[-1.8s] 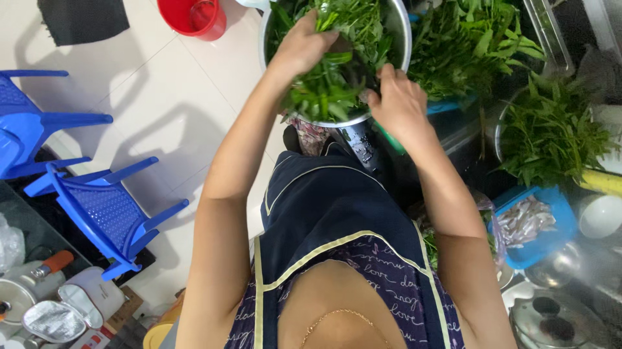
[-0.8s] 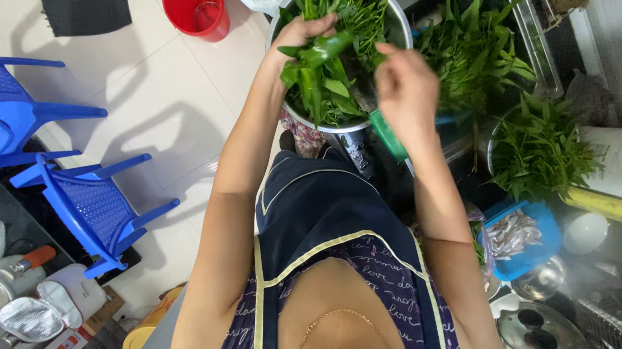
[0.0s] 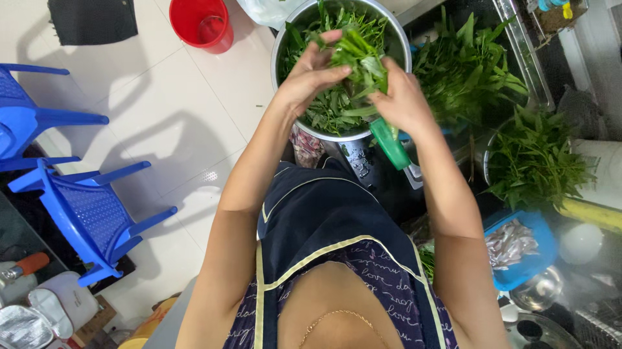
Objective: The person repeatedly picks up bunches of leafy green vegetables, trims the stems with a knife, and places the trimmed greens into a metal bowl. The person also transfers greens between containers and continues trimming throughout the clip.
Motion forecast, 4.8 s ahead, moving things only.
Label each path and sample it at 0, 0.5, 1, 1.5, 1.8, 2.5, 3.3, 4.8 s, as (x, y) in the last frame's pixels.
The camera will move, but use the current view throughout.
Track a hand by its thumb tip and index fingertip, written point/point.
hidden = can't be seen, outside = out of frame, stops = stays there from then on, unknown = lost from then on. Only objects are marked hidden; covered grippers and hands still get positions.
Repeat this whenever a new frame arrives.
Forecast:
bunch of leafy greens: (360, 64) (383, 80) (379, 83) (387, 78) (373, 76) (379, 89) (410, 88) (414, 81)
left hand: (349, 71)/(339, 29) (317, 53)/(318, 46) (329, 54)/(327, 49) (324, 58)/(326, 54) (354, 81)/(346, 71) (336, 51)/(330, 48) (334, 67)/(333, 66) (385, 96)/(389, 74)
right hand: (368, 92)/(381, 63) (391, 85)/(397, 56) (389, 92)/(392, 65) (388, 89)/(386, 82) (378, 87)/(377, 75) (390, 102)/(393, 80) (410, 85)/(409, 72) (423, 92)/(392, 110)

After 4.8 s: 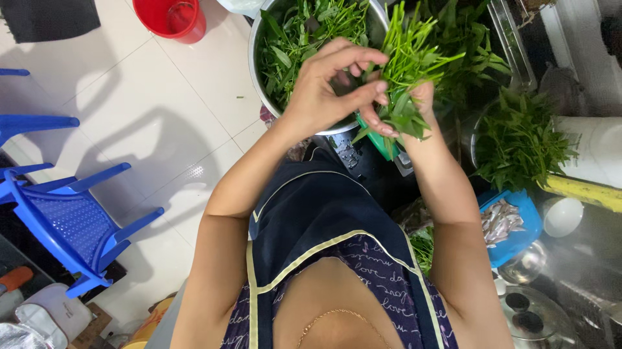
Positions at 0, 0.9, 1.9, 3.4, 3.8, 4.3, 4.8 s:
bunch of leafy greens: (408, 70) (510, 138) (528, 125) hidden hidden hidden hidden
bunch of long-stemmed leafy greens: hidden hidden (413, 72) (424, 58) (417, 58) (427, 46) (360, 33)
left hand: (377, 86)/(380, 62) (318, 81)/(322, 56) (319, 76)/(324, 65) (425, 80)/(415, 65) (401, 76)/(392, 73) (424, 53)/(422, 56) (356, 71)/(364, 59)
right hand: (415, 79)/(383, 99) (508, 148)/(540, 127) (376, 92)/(378, 83) (421, 72)/(419, 73) (443, 60)/(424, 62) (450, 68)/(429, 60) (426, 67)/(432, 61)

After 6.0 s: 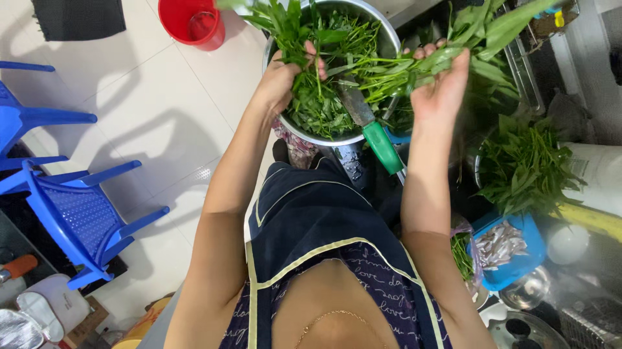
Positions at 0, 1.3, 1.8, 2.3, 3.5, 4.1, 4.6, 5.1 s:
green-handled knife: (359, 110) (359, 110) (359, 110) (359, 110) (388, 114) (389, 96) (380, 105) (355, 108)
bunch of long-stemmed leafy greens: (301, 53) (369, 48) (382, 52) (348, 45) (274, 41) (254, 47) (301, 51) (295, 57)
left hand: (310, 57)/(315, 49) (344, 91)/(352, 49) (344, 94)/(344, 34) (357, 72)/(363, 51) (278, 24)/(283, 17) (256, 35)/(267, 24) (326, 54)/(324, 54) (316, 63)/(317, 58)
right hand: (459, 45)/(441, 48) (391, 40)/(415, 9) outside (387, 27)/(386, 26) (399, 133)/(380, 123) (385, 108)/(389, 95) (379, 122)/(383, 109) (356, 119)/(359, 112)

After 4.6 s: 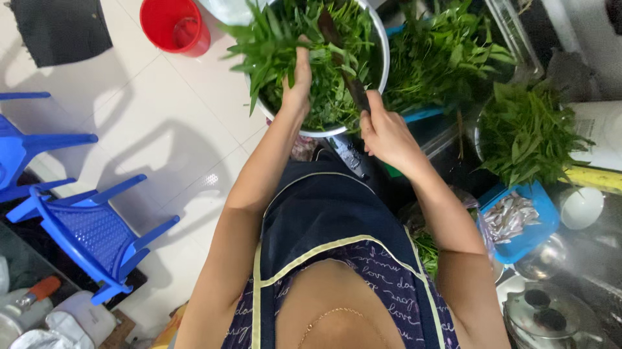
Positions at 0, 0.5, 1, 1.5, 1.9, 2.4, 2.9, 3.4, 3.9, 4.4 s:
green-handled knife: (360, 97) (336, 103) (337, 109) (328, 109) stops
bunch of long-stemmed leafy greens: (277, 48) (272, 55) (267, 47) (268, 57) (269, 55) (276, 54) (250, 38) (328, 60) (377, 47) (391, 48)
left hand: (302, 49)/(301, 49) (294, 60)/(295, 53) (292, 52)/(299, 55) (288, 62)/(296, 65) (288, 67)/(299, 66) (303, 71)/(313, 78) (276, 51)/(288, 48) (311, 97)/(307, 56) (297, 86)/(291, 70) (307, 83)/(302, 60)
right hand: (361, 114)/(365, 100) (338, 113)/(342, 105) (331, 107)/(333, 107) (332, 82)/(337, 65) (324, 89)/(318, 82) (327, 69)/(322, 67) (339, 61)/(340, 64) (304, 93)/(306, 66) (356, 50)/(362, 42) (383, 39)/(380, 37)

